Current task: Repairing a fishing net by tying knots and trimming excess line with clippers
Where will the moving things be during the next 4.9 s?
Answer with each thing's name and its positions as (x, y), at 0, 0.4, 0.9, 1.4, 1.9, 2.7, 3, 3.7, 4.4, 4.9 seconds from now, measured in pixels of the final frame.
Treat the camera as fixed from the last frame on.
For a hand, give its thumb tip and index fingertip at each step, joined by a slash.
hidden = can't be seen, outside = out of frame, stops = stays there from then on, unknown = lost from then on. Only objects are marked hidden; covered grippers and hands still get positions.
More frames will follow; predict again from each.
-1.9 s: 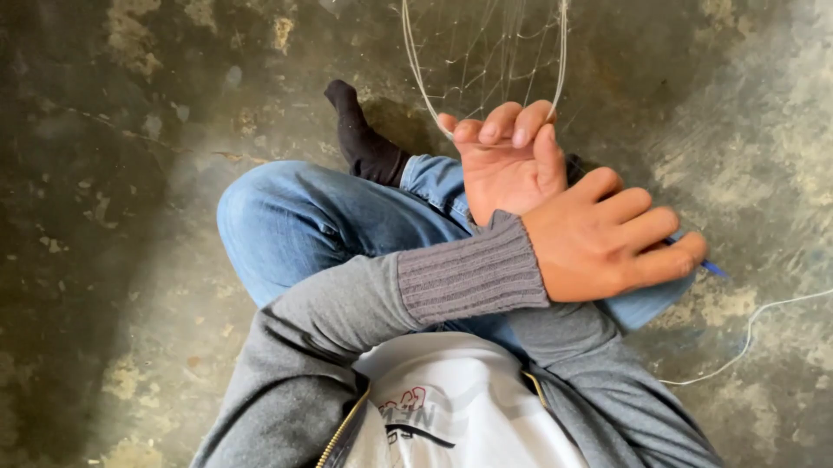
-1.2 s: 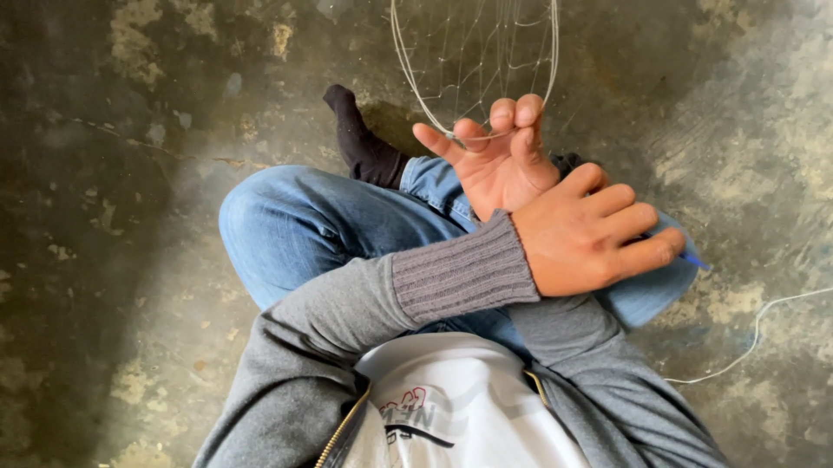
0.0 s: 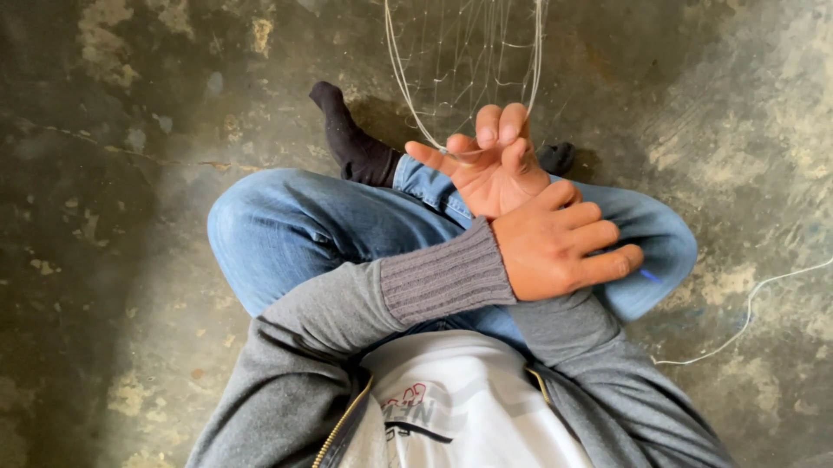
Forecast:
fishing net with white edge cord: (465, 72) (466, 68) (470, 68) (466, 60) (466, 49) (448, 51) (456, 50) (438, 22) (461, 52) (493, 49)
blue netting needle: (646, 272) (646, 287) (640, 295) (671, 301) (509, 136) (458, 114) (456, 120) (479, 74) (309, 13) (523, 281)
left hand: (625, 248)/(633, 251) (624, 280)/(631, 267) (622, 291)/(629, 279) (650, 293)/(660, 281) (498, 158)/(501, 125) (442, 112)/(451, 104) (438, 117)/(443, 114) (458, 87)/(472, 67) outside (508, 275)/(523, 265)
right hand: (517, 142)/(502, 144) (509, 147)/(515, 131) (508, 146)/(519, 130) (502, 127)/(488, 119) (527, 109)/(507, 129) (499, 106)/(477, 131) (505, 104)/(484, 135) (480, 108)/(470, 134) (501, 107)/(488, 136) (476, 150)/(487, 132)

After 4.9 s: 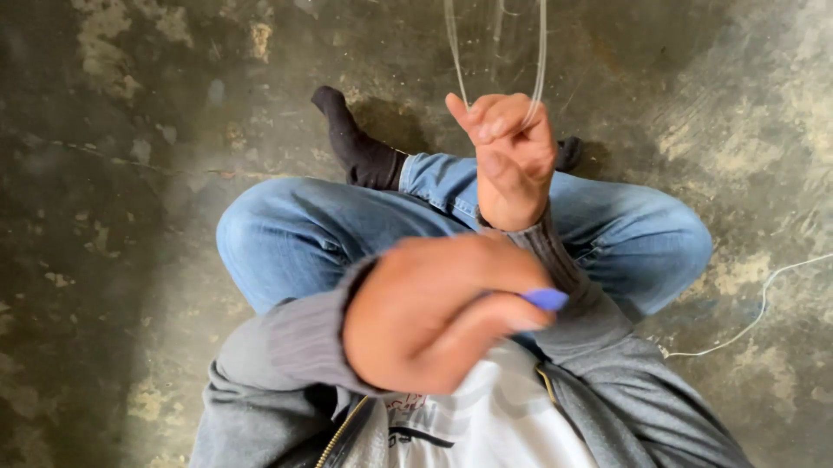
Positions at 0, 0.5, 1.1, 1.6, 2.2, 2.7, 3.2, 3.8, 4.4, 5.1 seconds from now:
fishing net with white edge cord: (497, 52) (525, 53) (493, 22) (506, 9) outside (422, 7) (449, 31) (457, 35) (480, 34) (524, 19)
blue netting needle: (536, 299) (506, 135) (541, 117) (423, 201) (384, 86) (334, 71) (344, 69) (349, 69) (371, 79) (463, 133)
left hand: (520, 294)/(536, 282) (490, 139)/(515, 110) (513, 122)/(538, 101) (400, 201)/(405, 193) (372, 68)/(376, 49) (314, 51)/(322, 45) (329, 55)/(336, 48) (340, 57)/(344, 53) (360, 60)/(369, 60) (451, 142)/(468, 117)
right hand: (482, 155)/(493, 137) (572, 114)/(547, 152) (521, 125)/(500, 136) (489, 103)/(489, 107) (532, 47)/(518, 45) (532, 20)/(496, 19) (541, 77)/(538, 62) (539, 105)/(526, 116) (575, 108)/(564, 122) (588, 110)/(575, 119)

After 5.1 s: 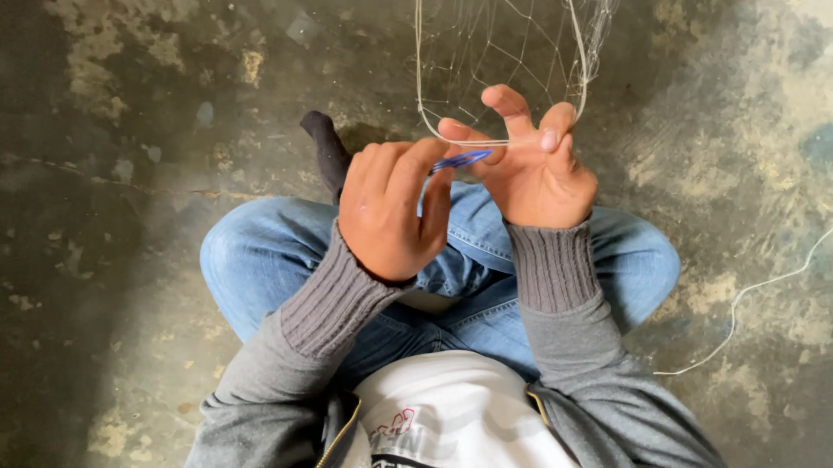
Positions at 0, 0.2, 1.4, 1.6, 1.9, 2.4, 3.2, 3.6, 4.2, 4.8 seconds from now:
fishing net with white edge cord: (502, 62) (500, 63) (471, 62) (475, 60) (479, 64) (477, 66) (495, 48) (494, 49) (557, 62) (551, 54)
blue netting needle: (449, 162) (457, 158) (457, 148) (485, 152) (568, 237) (619, 179) (476, 86) (522, 159) (595, 302) (539, 250)
left hand: (437, 170)/(453, 148) (443, 164)/(448, 148) (446, 157)/(444, 124) (467, 164)/(475, 139) (584, 244)/(596, 243) (588, 196)/(614, 177) (460, 69)/(459, 76) (504, 156)/(517, 149) (604, 309)/(626, 321) (535, 263)/(543, 229)
right hand: (562, 143)/(551, 151) (558, 143)/(547, 151) (539, 128)/(521, 131) (530, 144)/(508, 166) (534, 142)/(519, 158) (519, 139)/(495, 160) (548, 142)/(524, 158) (541, 168)/(526, 182) (585, 167)/(587, 164) (580, 175)/(569, 157)

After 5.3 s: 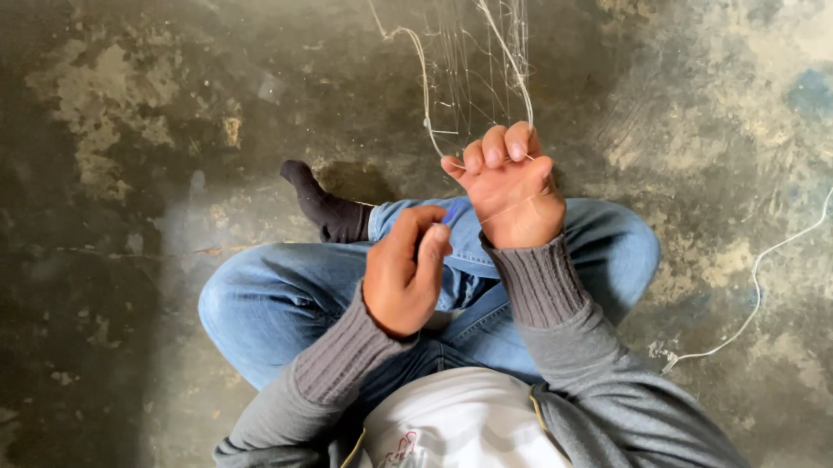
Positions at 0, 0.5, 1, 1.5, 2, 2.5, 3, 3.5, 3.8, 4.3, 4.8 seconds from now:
fishing net with white edge cord: (479, 78) (445, 83) (448, 93) (445, 93) (467, 93) (459, 88) (458, 99) (457, 103) (453, 105) (470, 96) (455, 105)
blue netting needle: (448, 216) (256, 408) (427, 159) (454, 220) (523, 317) (482, 266) (498, 268) (503, 281) (507, 288) (466, 191) (450, 183)
left hand: (441, 228)/(446, 213) (243, 395)/(238, 380) (403, 153)/(413, 153) (446, 225)/(456, 199) (526, 292)/(532, 276) (458, 262)/(469, 235) (482, 275)/(499, 255) (488, 281)/(501, 273) (490, 286)/(505, 276) (436, 221)/(450, 188) (429, 188)/(440, 174)
right hand: (550, 162)/(520, 157) (543, 164)/(486, 158) (544, 201)/(489, 179) (545, 196)/(490, 188) (531, 162)/(511, 169) (521, 159)/(502, 166) (519, 162)/(502, 178) (521, 165)/(501, 184) (520, 168)/(500, 187) (503, 152)/(489, 162) (503, 170)/(496, 196)

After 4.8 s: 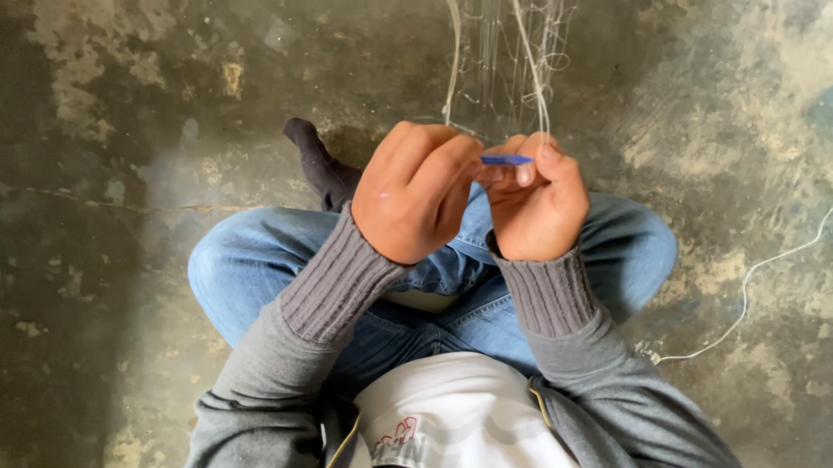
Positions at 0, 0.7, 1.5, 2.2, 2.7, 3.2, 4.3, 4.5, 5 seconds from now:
fishing net with white edge cord: (500, 73) (501, 75) (507, 74) (507, 83) (514, 78) (515, 80) (498, 81) (509, 82) (500, 53)
blue netting needle: (489, 160) (408, 150) (489, 158) (509, 190) (486, 205) (446, 266) (522, 299) (444, 175) (511, 176)
left hand: (466, 163)/(478, 148) (406, 151)/(400, 139) (469, 171)/(477, 151) (488, 185)/(503, 165) (483, 243)/(509, 245) (483, 274)/(500, 261) (503, 298)/(544, 277) (439, 178)/(475, 147) (487, 185)/(508, 155)
right hand: (542, 153)/(529, 180) (550, 143)/(525, 159) (577, 136)/(538, 160) (576, 172)/(515, 195) (572, 151)/(537, 170) (570, 144)/(542, 169) (519, 157)/(515, 167) (545, 150)/(534, 178) (527, 173)/(519, 196)

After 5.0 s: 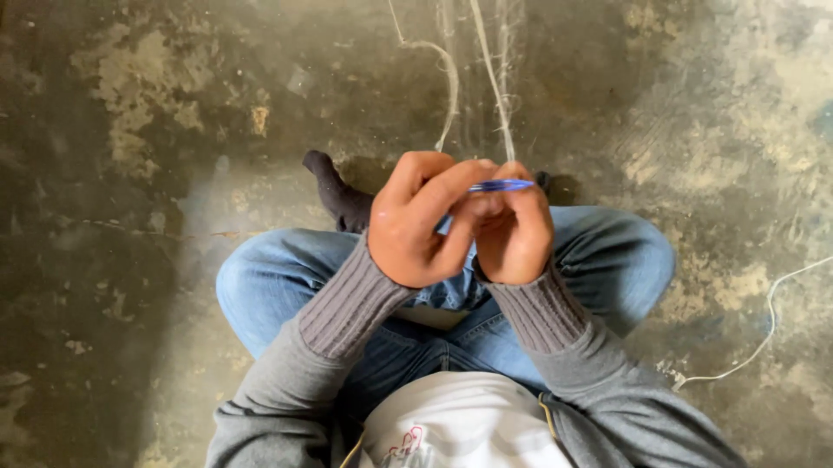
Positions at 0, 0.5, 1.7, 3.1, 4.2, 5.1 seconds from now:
fishing net with white edge cord: (478, 88) (520, 83) (503, 90) (508, 134) (525, 105) (516, 113)
blue netting needle: (484, 187) outside (504, 226) (494, 250) (518, 252) (517, 253)
left hand: (464, 196)/(480, 169) outside (477, 238)/(465, 225) (414, 216)/(412, 221) (390, 230)/(394, 218) (247, 226)/(246, 207)
right hand: (510, 189)/(506, 210) (553, 178)/(543, 186) (535, 182)/(538, 192) (568, 187)/(539, 185) (617, 181)/(564, 182) (627, 227)/(549, 177)

